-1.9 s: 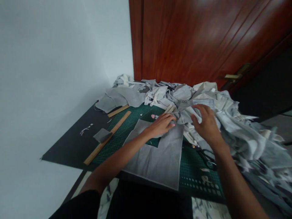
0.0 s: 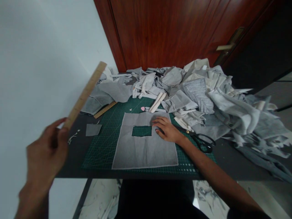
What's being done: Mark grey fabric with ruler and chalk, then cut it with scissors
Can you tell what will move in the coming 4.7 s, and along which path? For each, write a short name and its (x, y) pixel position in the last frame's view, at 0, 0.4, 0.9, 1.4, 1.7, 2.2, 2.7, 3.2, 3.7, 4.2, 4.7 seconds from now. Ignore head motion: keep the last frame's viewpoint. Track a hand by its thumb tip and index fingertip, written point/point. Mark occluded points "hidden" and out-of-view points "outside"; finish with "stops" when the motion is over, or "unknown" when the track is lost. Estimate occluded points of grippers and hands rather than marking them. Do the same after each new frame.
wooden ruler: (81, 102) (148, 138) (143, 145) (140, 146) stops
pink tailor's chalk: (143, 109) (143, 109) (143, 109) (143, 109) (143, 109) (141, 110) (140, 140) (139, 153) (138, 154) (142, 151) (148, 146)
left hand: (66, 130)/(64, 120) (131, 150)/(135, 142) (134, 156)/(136, 146) (134, 154)/(137, 148) (142, 147)/(149, 144) (142, 145)/(149, 144) (143, 142)/(146, 142) (144, 144)/(147, 143) (143, 145)/(146, 143) (141, 141)/(146, 143) (143, 142)/(145, 145)
right hand: (156, 130)/(152, 127) (177, 135)/(170, 131) (154, 143)/(149, 138) (151, 143)/(146, 145) (146, 120)/(141, 122) (138, 113)/(139, 110) (139, 141)/(139, 142) (139, 154)/(137, 155) (137, 154)/(138, 154) (142, 150)/(142, 151) (148, 146)/(146, 146)

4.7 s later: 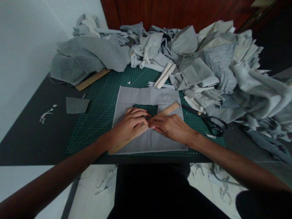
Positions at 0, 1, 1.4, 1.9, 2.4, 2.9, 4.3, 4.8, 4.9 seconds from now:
wooden ruler: (143, 129) (145, 126) (149, 134) (155, 143) (152, 142) stops
pink tailor's chalk: (152, 128) (170, 115) (174, 118) (177, 141) (177, 136) (147, 135) (140, 136) (142, 137) (144, 137)
left hand: (145, 123)/(147, 127) (139, 136)/(137, 123) (130, 140)/(134, 137) (130, 144)/(137, 140) (131, 146)/(138, 142) (135, 152)/(142, 144) (138, 154)/(140, 144) (139, 153)/(141, 144) (140, 154)/(142, 144)
right hand: (152, 128)/(149, 127) (168, 117)/(165, 116) (172, 120)/(171, 120) (175, 142)/(174, 142) (175, 138)/(174, 137) (146, 137)/(143, 138) (139, 139)/(137, 140) (140, 139)/(141, 140) (141, 139)/(143, 140)

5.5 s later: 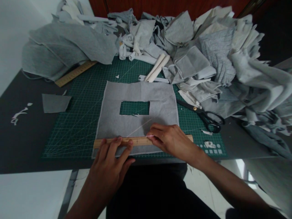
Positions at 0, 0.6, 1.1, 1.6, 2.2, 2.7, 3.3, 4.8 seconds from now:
wooden ruler: (143, 141) (145, 141) (143, 142) (143, 142) (147, 129) (153, 122) stops
pink tailor's chalk: (150, 136) (177, 135) (185, 135) (188, 131) (185, 122) (181, 118) (164, 116) (182, 119)
left hand: (131, 157)/(131, 144) (131, 158)/(131, 145) (129, 157)/(131, 143) (129, 154)/(131, 144) (138, 129)/(137, 127) (141, 123)/(142, 119) (142, 124)/(147, 122) (142, 123)/(145, 123)
right hand: (147, 138)/(150, 140) (177, 136)/(176, 139) (184, 135)/(182, 138) (186, 132)/(183, 133) (182, 123)/(179, 124) (180, 119)/(177, 120) (162, 117)/(160, 120) (180, 120)/(181, 123)

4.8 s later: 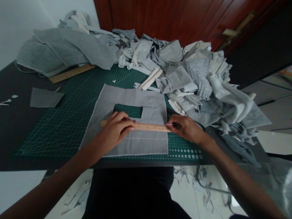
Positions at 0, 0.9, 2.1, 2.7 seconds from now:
wooden ruler: (142, 127) (143, 127) (80, 97) (84, 100)
pink tailor's chalk: (169, 125) (172, 125) (153, 101) (157, 85)
left hand: (132, 126)/(136, 126) (132, 127)/(134, 125) (77, 96)/(75, 94) (100, 121)/(106, 112)
right hand: (168, 126)/(169, 129) (170, 126)/(170, 129) (151, 102)/(151, 98) (183, 109)/(178, 108)

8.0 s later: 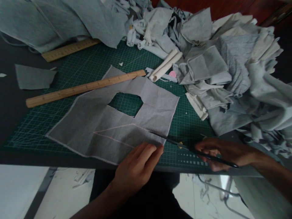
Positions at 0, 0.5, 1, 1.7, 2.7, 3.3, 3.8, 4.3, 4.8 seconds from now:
black scissors: (189, 149) hidden hidden (180, 145) (177, 144) (177, 144) (178, 143) (170, 143) (169, 142)
left hand: (158, 155)/(162, 149) (158, 157)/(162, 150) (158, 157)/(163, 150) (158, 159)/(163, 151) (157, 158)/(163, 152) (157, 159)/(163, 152) (158, 160)/(163, 153) (160, 163)/(165, 158) (160, 163)/(164, 157)

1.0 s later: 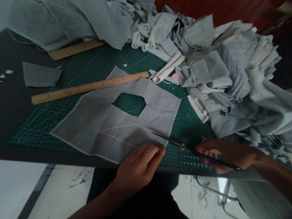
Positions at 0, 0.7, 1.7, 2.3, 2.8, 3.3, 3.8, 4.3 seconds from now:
black scissors: hidden (182, 146) (179, 145) (178, 145) (180, 144) (172, 143) (171, 143) (170, 143)
left hand: (161, 157)/(165, 150) (160, 159)/(165, 151) (160, 158)/(165, 152) (159, 159)/(165, 152) (161, 160)/(165, 153) (163, 162)/(167, 158) stops

